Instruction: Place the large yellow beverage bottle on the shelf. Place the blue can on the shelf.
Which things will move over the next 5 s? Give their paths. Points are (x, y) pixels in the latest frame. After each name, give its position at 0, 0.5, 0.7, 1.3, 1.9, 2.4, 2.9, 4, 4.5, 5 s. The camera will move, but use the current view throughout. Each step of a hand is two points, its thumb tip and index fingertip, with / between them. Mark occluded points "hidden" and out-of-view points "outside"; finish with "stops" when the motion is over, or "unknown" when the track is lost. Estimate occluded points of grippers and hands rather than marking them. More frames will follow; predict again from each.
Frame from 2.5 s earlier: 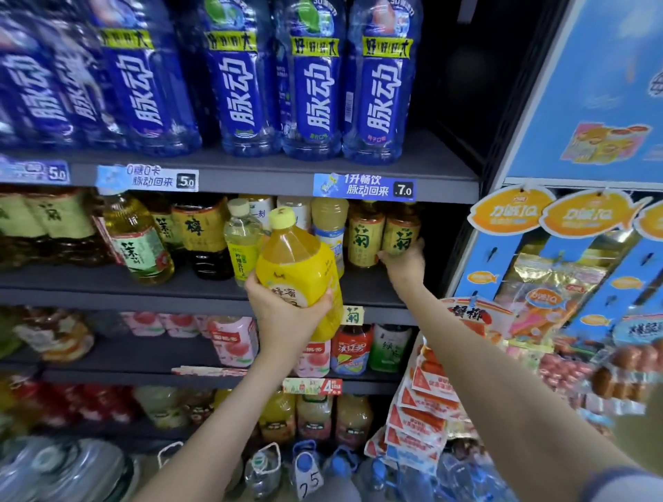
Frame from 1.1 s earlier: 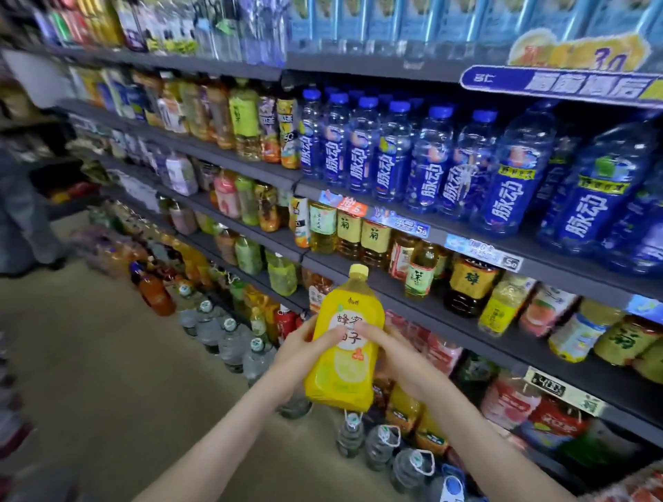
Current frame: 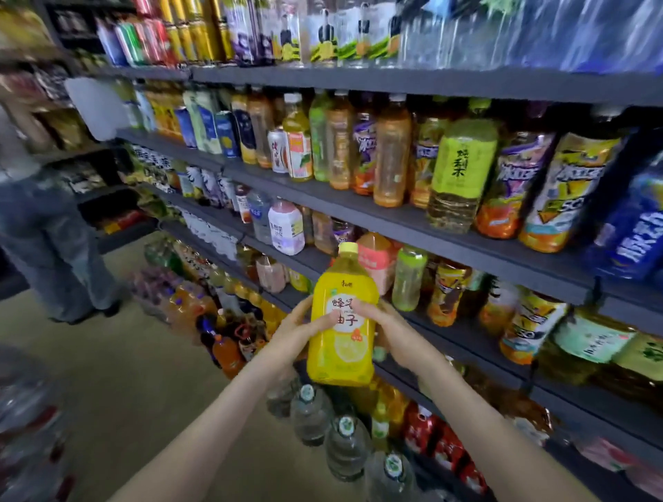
large yellow honey citron bottle: (344, 319) (257, 244) (244, 247) (231, 315) (214, 269) (261, 275) (263, 262) hidden hidden hidden
blue-violet almond drink can: (186, 126) (186, 126) (186, 126) (186, 126) (186, 126) hidden hidden (181, 121) (181, 122) (119, 86)
left hand: (341, 314)/(328, 296) (267, 257)/(274, 239) (263, 265)/(275, 244) (254, 336)/(273, 313) (219, 299)/(235, 272) (259, 282)/(261, 260) (258, 282)/(262, 260) (157, 140)/(163, 136) (159, 130)/(165, 122) (122, 108)/(122, 91)
right hand: (345, 304)/(343, 297) (270, 246)/(294, 240) (264, 257)/(281, 247) (257, 327)/(288, 324) (220, 284)/(257, 292) (268, 281)/(296, 285) (265, 275)/(296, 278) (176, 131)/(189, 125) (176, 132)/(185, 127) (116, 103)/(116, 87)

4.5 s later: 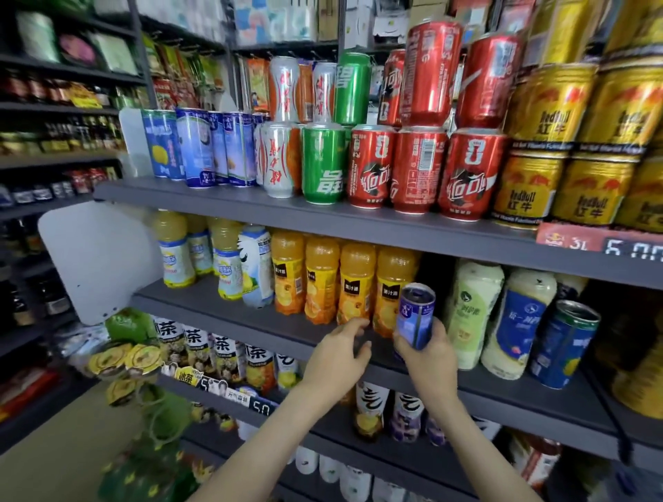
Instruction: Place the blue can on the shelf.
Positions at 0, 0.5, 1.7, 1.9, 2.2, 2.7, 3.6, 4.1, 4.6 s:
blue-violet almond drink can: (415, 316) (362, 276) (145, 128) (170, 142) (210, 137) (217, 149) hidden hidden hidden
blue can with yellow fruit picture: (562, 345) (562, 345) (562, 345) (562, 345) (562, 345) (562, 345) (562, 345) (563, 340) (488, 381)
left hand: (370, 339)/(369, 315) (342, 321)/(331, 275) (167, 161)/(156, 153) (171, 161)/(172, 128) (196, 145)/(165, 95) (205, 167)/(195, 150) (406, 374)/(408, 353) (488, 367)/(487, 341) (506, 351)/(511, 365)
right hand: (398, 335)/(416, 322) (334, 314)/(353, 278) (184, 164)/(197, 113) (206, 159)/(182, 114) (207, 161)/(228, 144) (204, 163)/(239, 146) (434, 381)/(443, 367) (537, 349)/(567, 338) (496, 368)/(495, 326)

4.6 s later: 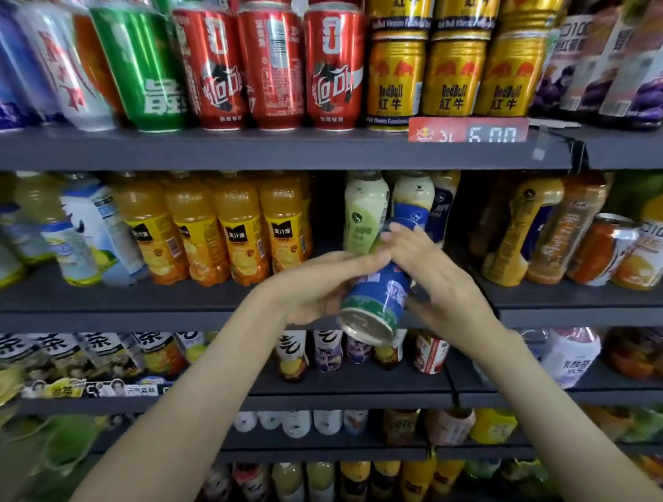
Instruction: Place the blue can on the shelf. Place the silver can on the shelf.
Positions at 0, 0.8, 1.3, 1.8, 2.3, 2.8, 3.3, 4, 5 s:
blue can with yellow fruit picture: (379, 293) outside outside outside outside stops
silver and orange can: (602, 249) (602, 249) (602, 249) (602, 249) (602, 249) (602, 249) (602, 249) (620, 241) (640, 234)
left hand: (390, 259)/(399, 272) outside outside outside (40, 191)/(60, 172) (259, 299)/(263, 283) (522, 334)/(508, 306) (636, 254)/(620, 220) (635, 284)/(564, 205)
right hand: (387, 279)/(380, 237) outside outside outside (53, 179)/(63, 159) (275, 300)/(278, 289) (561, 347)/(563, 324) (656, 290)/(655, 266) (650, 251)/(589, 203)

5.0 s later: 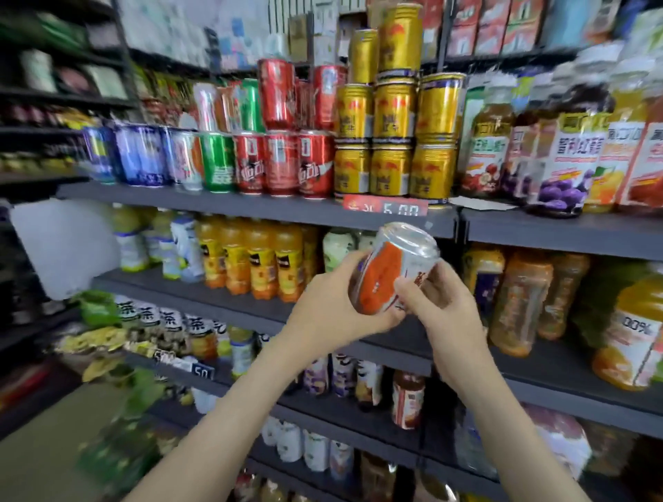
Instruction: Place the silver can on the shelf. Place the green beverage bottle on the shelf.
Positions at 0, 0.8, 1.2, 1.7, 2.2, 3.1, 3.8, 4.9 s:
silver and orange can: (394, 271) (126, 147) (151, 152) (150, 152) (129, 154) hidden hidden hidden
left hand: (408, 310)/(385, 254) (152, 158)/(134, 157) (177, 166)/(148, 158) (173, 168)/(152, 153) (211, 234)/(215, 223) (590, 447)/(571, 415) outside outside
right hand: (394, 282)/(401, 254) (200, 174)/(210, 163) (214, 173)/(227, 144) (208, 179)/(218, 156) (216, 225)/(219, 215) outside outside outside

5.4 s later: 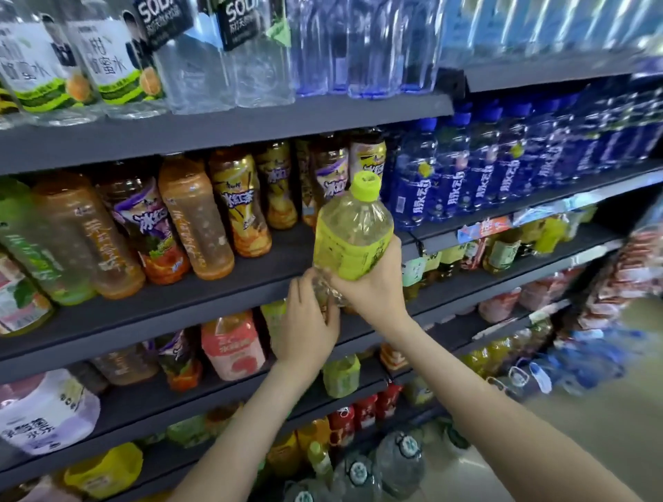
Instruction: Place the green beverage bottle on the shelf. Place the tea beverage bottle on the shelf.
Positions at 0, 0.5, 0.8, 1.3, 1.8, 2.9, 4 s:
green-label pear drink bottle: (350, 238) (524, 298) (496, 294) (481, 283) (452, 280) (412, 276) (412, 276)
jasmine tea bottle with mint label and white cap: (412, 274) (412, 274) (412, 274) (413, 257) (423, 310) (433, 377) (405, 315)
left hand: (331, 298)/(317, 269) (447, 318)/(423, 295) (436, 297)/(417, 271) (426, 260)/(398, 249) (442, 309)/(420, 310) (440, 348)/(400, 338) (349, 320)/(327, 314)
right hand: (323, 268)/(365, 226) (498, 319)/(528, 289) (475, 311)/(500, 286) (458, 296)/(485, 276) (435, 296)/(458, 272) (462, 408)/(425, 356) (391, 338)/(403, 310)

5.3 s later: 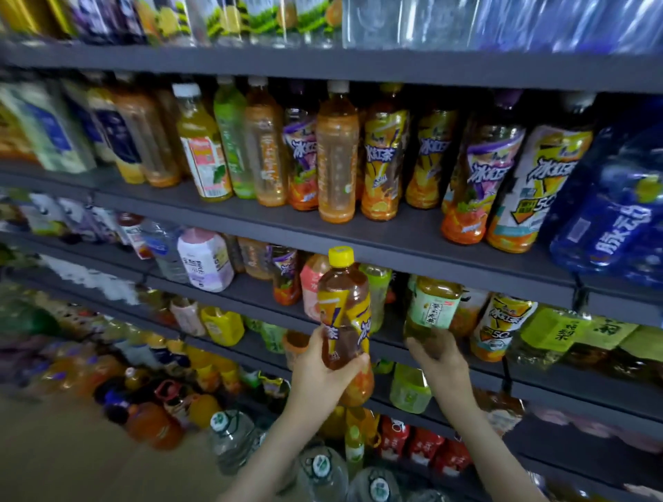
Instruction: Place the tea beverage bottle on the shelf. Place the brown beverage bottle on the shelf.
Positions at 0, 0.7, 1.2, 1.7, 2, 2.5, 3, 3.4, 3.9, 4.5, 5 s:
jasmine tea bottle with mint label and white cap: (433, 307) (398, 302) (398, 302) (398, 302) (398, 302) hidden hidden hidden hidden hidden hidden
brown iced tea bottle with yellow cap: (344, 323) (205, 242) (372, 191) (424, 175) (412, 156) hidden hidden hidden hidden hidden hidden
yellow milk tea bottle with navy label: (116, 129) (116, 129) (116, 129) (116, 129) (116, 129) (116, 129) (116, 129) (120, 130) (104, 131) (65, 133) (81, 131)
left hand: (367, 356)/(350, 330) (198, 294)/(190, 247) (257, 221)/(262, 185) (312, 190)/(317, 168) (276, 183)/(280, 165) (122, 177)/(129, 171) (98, 156)/(99, 140) (115, 152)/(117, 129) (74, 161)/(79, 136) (47, 149)/(14, 110) (57, 152)/(20, 109)
right hand: (407, 339)/(425, 323) (188, 285)/(195, 257) (344, 201)/(374, 191) (404, 175)/(446, 164) (379, 190)/(426, 163) (153, 185)/(157, 167) (102, 158)/(122, 142) (107, 153)/(135, 139) (91, 148)/(110, 144) (55, 146)/(68, 145) (70, 139)/(89, 132)

